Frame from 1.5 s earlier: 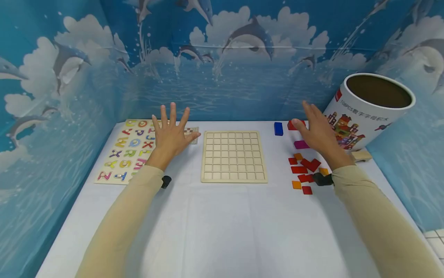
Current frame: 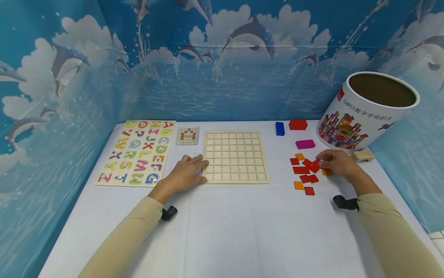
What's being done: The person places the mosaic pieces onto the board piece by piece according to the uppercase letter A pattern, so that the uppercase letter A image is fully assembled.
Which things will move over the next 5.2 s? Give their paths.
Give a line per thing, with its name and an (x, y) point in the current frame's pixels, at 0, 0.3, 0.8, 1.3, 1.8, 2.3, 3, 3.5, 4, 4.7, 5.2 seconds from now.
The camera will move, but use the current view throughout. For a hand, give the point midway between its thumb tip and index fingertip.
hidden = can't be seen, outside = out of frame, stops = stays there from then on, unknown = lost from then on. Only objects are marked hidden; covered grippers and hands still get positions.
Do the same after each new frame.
red square mosaic tile: (317, 163) (319, 160) (304, 142) (246, 133) (232, 135) stops
red square mosaic tile: (307, 163) (307, 163) (307, 163) (307, 163) (307, 163) (307, 163) (307, 163) (307, 163) (310, 153) (267, 134) (241, 140)
right hand: (323, 162) (326, 161) (308, 138) (255, 132) (240, 134) (270, 133) (316, 155) (311, 161) (315, 149) (273, 133) (248, 139)

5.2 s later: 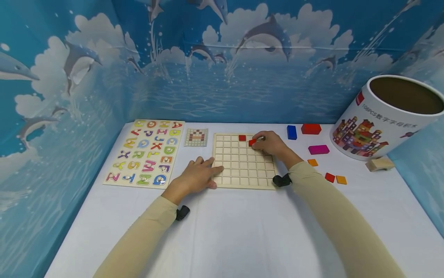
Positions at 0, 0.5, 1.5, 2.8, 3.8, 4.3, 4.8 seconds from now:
red square mosaic tile: (330, 178) (330, 178) (330, 178) (313, 148) (260, 151) stops
right hand: (259, 142) (261, 141) (338, 167) (319, 146) (268, 150) (312, 150) (343, 163)

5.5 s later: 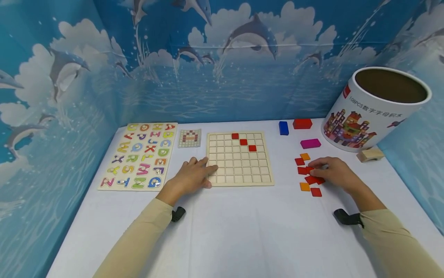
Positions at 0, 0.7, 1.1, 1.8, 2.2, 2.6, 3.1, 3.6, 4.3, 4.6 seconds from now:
red square mosaic tile: (310, 171) (296, 149) (260, 152) (253, 155) stops
red square mosaic tile: (320, 180) (320, 180) (320, 180) (320, 180) (320, 180) (320, 180) (321, 179) (315, 158) (258, 160) (254, 162)
right hand: (315, 169) (302, 148) (268, 151) (275, 149) (321, 160) (324, 176) (325, 179) (320, 156) (266, 160) (263, 162)

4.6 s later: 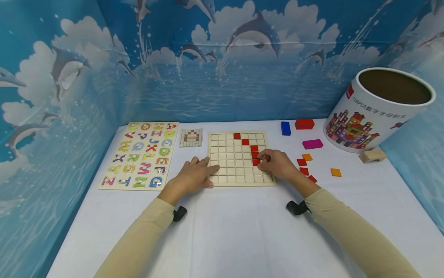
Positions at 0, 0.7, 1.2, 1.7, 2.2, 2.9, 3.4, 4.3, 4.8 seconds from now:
red square mosaic tile: (302, 162) (302, 162) (301, 161) (293, 158) (293, 159) (269, 158) (232, 143) stops
right hand: (265, 162) (319, 157) (308, 161) (302, 159) (299, 160) (275, 156) (240, 141) (292, 142) (309, 164)

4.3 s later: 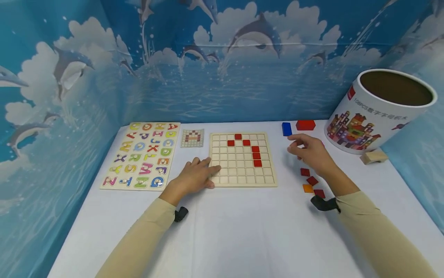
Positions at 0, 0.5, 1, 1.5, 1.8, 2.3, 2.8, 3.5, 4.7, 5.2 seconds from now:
red square mosaic tile: (305, 172) (305, 172) (305, 171) (305, 165) (302, 153) (255, 144) (224, 148) stops
red square mosaic tile: (312, 181) (312, 181) (312, 181) (312, 181) (312, 181) (312, 181) (312, 181) (312, 181) (316, 180) (316, 166)
right hand: (293, 143) (310, 165) (308, 170) (307, 164) (304, 153) (262, 144) (231, 149) (296, 151) (319, 180) (317, 166)

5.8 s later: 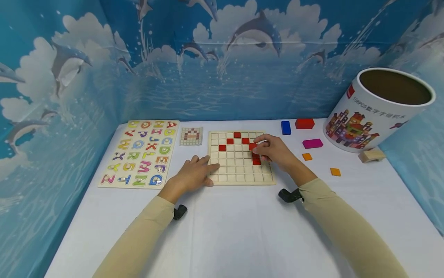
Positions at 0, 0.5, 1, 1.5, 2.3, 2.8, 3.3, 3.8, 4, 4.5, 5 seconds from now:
red square mosaic tile: (253, 146) (223, 154) stops
red square mosaic tile: (318, 192) (318, 192) (318, 192) (318, 192) (318, 193) (323, 179) (299, 154) (241, 155) (226, 161) (222, 162) (222, 162)
right hand: (260, 146) (230, 153) (263, 152) (323, 183) (321, 194) (325, 175) (304, 152) (249, 154) (234, 160) (231, 163) (264, 155)

